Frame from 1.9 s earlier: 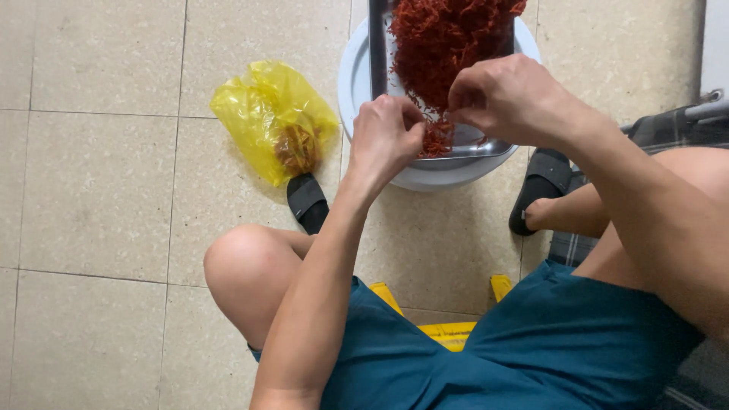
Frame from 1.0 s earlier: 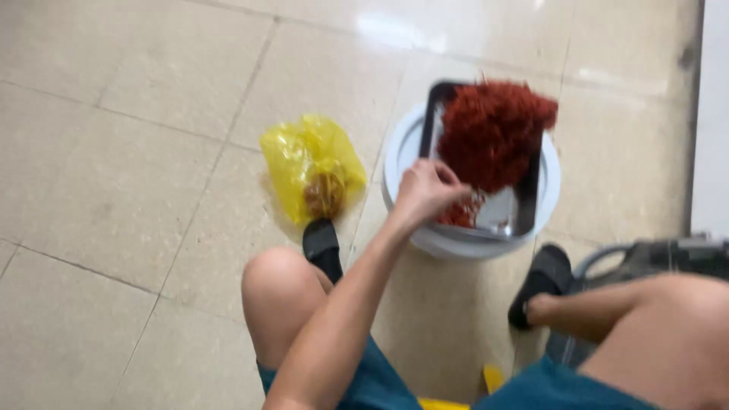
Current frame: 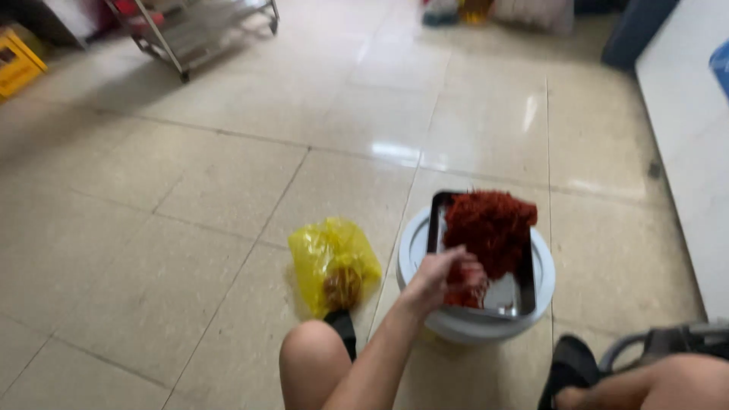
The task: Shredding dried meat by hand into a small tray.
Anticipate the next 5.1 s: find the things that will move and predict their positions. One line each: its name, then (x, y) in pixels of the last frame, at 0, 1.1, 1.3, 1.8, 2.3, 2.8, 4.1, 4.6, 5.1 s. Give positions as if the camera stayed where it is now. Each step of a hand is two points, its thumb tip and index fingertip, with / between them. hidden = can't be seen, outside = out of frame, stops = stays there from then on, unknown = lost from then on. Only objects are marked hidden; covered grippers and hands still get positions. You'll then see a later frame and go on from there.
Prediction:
small piece of red dried meat: (465, 269) (466, 175) (465, 180) (470, 188) (470, 192) (468, 192) (466, 183) (462, 179) (462, 177)
left hand: (461, 255)/(473, 263) (442, 176)/(454, 173) (456, 185)/(463, 182) (460, 192)/(464, 189) (459, 194)/(464, 191) (457, 193)/(464, 190) (464, 193)/(466, 183) stops
right hand: (665, 394)/(696, 386) (480, 170)/(478, 175) (474, 175)/(472, 179) (483, 167)/(480, 167) (482, 180)/(484, 177) (476, 190)/(476, 189) (475, 184)/(475, 185) (471, 186)/(471, 187) (474, 184)/(469, 178)

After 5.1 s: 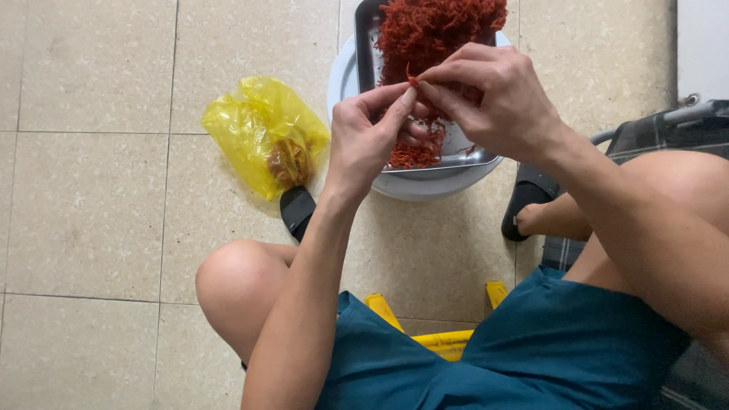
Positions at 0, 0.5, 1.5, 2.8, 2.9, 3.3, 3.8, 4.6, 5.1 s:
small piece of red dried meat: (412, 82) (415, 85) (407, 95) (407, 99) (405, 99) (404, 94) (426, 82) (430, 99) (425, 94)
left hand: (414, 98)/(419, 87) (416, 104)/(416, 90) (408, 105)/(416, 103) (397, 89)/(409, 69) (395, 86)/(408, 66) (387, 85)/(399, 64) (410, 94)/(421, 82) (420, 107)/(426, 99) (423, 103)/(422, 94)
right hand: (429, 89)/(423, 82) (429, 93)/(424, 87) (445, 79)/(438, 76) (424, 98)/(419, 83) (422, 98)/(418, 87) (431, 85)/(432, 81) (440, 70)/(441, 67) (453, 54)/(452, 57) (432, 92)/(432, 82)

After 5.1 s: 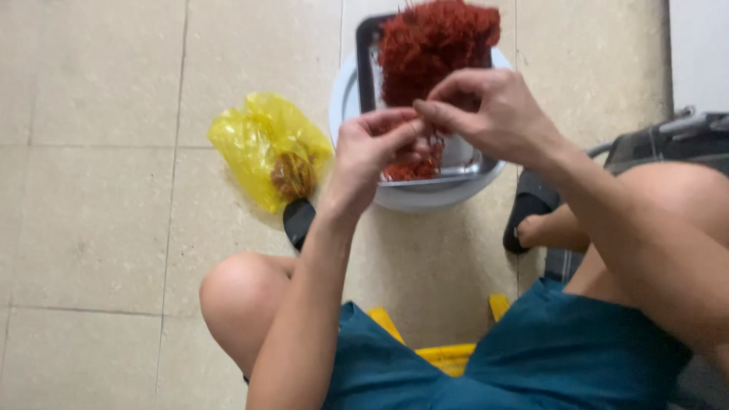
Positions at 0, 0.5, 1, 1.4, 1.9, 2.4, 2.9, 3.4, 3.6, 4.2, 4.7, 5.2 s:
small piece of red dried meat: (421, 118) (425, 154) (424, 150) (420, 150) (424, 142) (409, 119) (414, 103) (433, 80) (430, 78) (418, 85) (418, 85) (410, 87)
left hand: (420, 127)/(419, 118) (419, 157)/(426, 154) (417, 156)/(416, 156) (415, 152)/(418, 166) (422, 143)/(427, 150) (399, 113)/(405, 126) (405, 91)/(412, 106) (416, 101)/(419, 86) (417, 103)/(421, 88) (419, 101)/(424, 90) (414, 100)/(418, 90) (414, 103)/(417, 91)
right hand: (428, 117)/(428, 107) (424, 143)/(420, 154) (440, 145)/(433, 135) (430, 154)/(426, 149) (425, 150)/(423, 149) (423, 122)/(418, 118) (414, 108)/(420, 98) (448, 68)/(437, 74) (450, 69)/(438, 66) (429, 88)/(427, 89) (431, 85)/(426, 91) (427, 97)/(419, 86)

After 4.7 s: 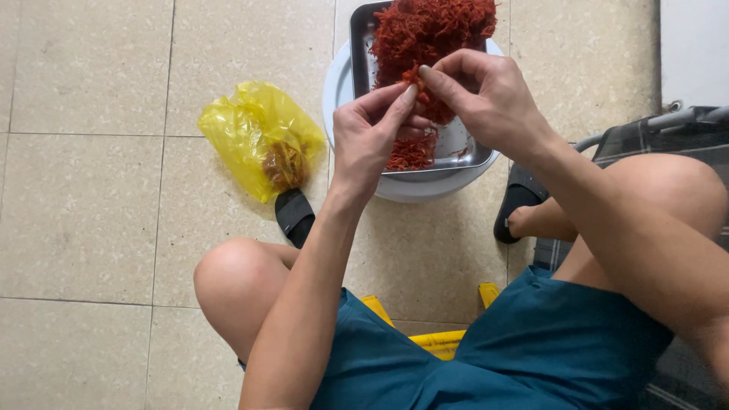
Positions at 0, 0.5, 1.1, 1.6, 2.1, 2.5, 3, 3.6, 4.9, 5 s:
small piece of red dried meat: (413, 79) (406, 81) (400, 84) (409, 80) (401, 84) (396, 86) (414, 91) (392, 80) (418, 91) (418, 93)
left hand: (409, 95)/(414, 83) (409, 98)/(412, 85) (401, 92)/(406, 83) (411, 99)/(412, 86) (398, 94)/(400, 84) (395, 97)/(399, 89) (413, 101)/(417, 92) (383, 88)/(390, 88) (422, 111)/(419, 102) (422, 112)/(420, 105)
right hand: (427, 79)/(422, 85) (423, 91)/(415, 80) (425, 95)/(429, 86) (426, 92)/(423, 87) (429, 79)/(426, 76) (425, 85)/(425, 81) (419, 95)/(420, 87) (431, 82)/(430, 81) stops

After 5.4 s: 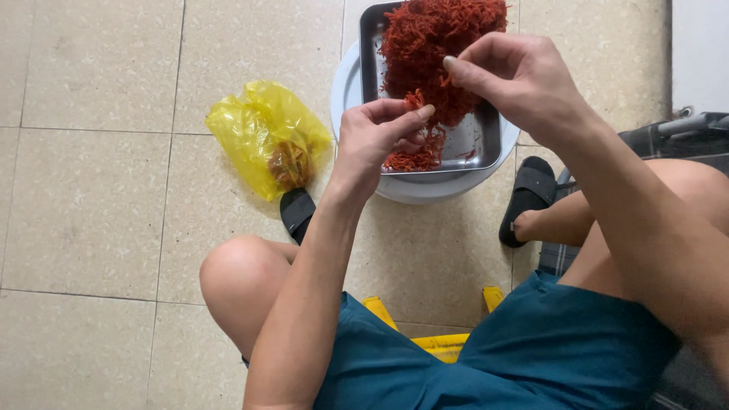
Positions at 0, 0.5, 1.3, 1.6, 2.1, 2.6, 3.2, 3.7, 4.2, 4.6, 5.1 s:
small piece of red dried meat: (416, 102) (418, 98) (426, 96) (416, 93) (416, 97) (421, 88) (440, 85) (437, 73) (438, 100) (425, 92) (426, 96)
left hand: (425, 114)/(419, 114) (424, 113)/(420, 107) (422, 107)/(423, 95) (405, 94)/(414, 93) (401, 92)/(409, 92) (402, 90)/(411, 85) (422, 107)/(417, 85) (394, 98)/(410, 90) (431, 113)/(432, 102) (420, 103)/(429, 98) (421, 108)/(423, 104)
right hand: (453, 76)/(453, 78) (436, 95)/(432, 90) (434, 92)/(431, 87) (429, 90)/(427, 88) (437, 101)/(437, 94) (440, 80)/(435, 84) (461, 60)/(452, 66) (459, 59)/(457, 68) (440, 82)/(443, 90) (438, 92)/(430, 91) (441, 100)/(432, 94)

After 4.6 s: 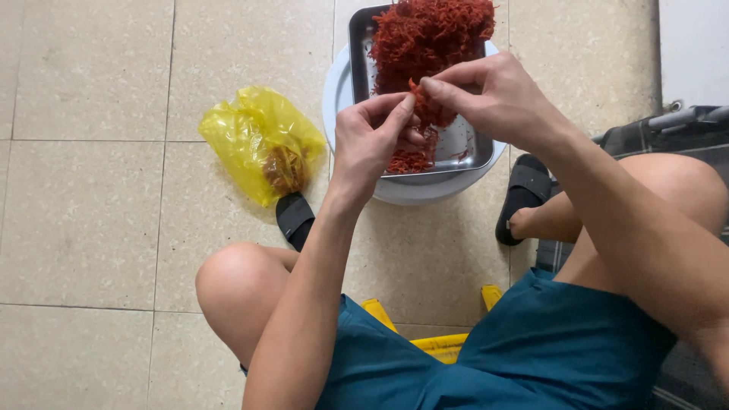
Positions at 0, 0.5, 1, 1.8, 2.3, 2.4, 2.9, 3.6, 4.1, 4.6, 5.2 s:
small piece of red dried meat: (416, 92) (417, 96) (407, 96) (409, 94) (414, 96) (402, 94) (408, 92) (398, 85) (403, 88) (414, 93) (412, 94)
left hand: (411, 103)/(420, 98) (412, 108)/(415, 104) (398, 106)/(400, 97) (402, 99)/(408, 94) (405, 108)/(409, 105) (399, 107)/(403, 102) (403, 102)/(406, 97) (397, 102)/(397, 95) (396, 97)/(403, 94) (405, 108)/(410, 103) (408, 107)/(409, 98)
right hand: (428, 91)/(421, 91) (432, 99)/(423, 93) (427, 99)/(421, 97) (431, 100)/(425, 89) (431, 99)/(422, 92) (432, 91)/(427, 85) (427, 104)/(423, 100) (442, 76)/(440, 72) (426, 100)/(432, 93) (430, 98)/(420, 91) (426, 108)/(420, 101)

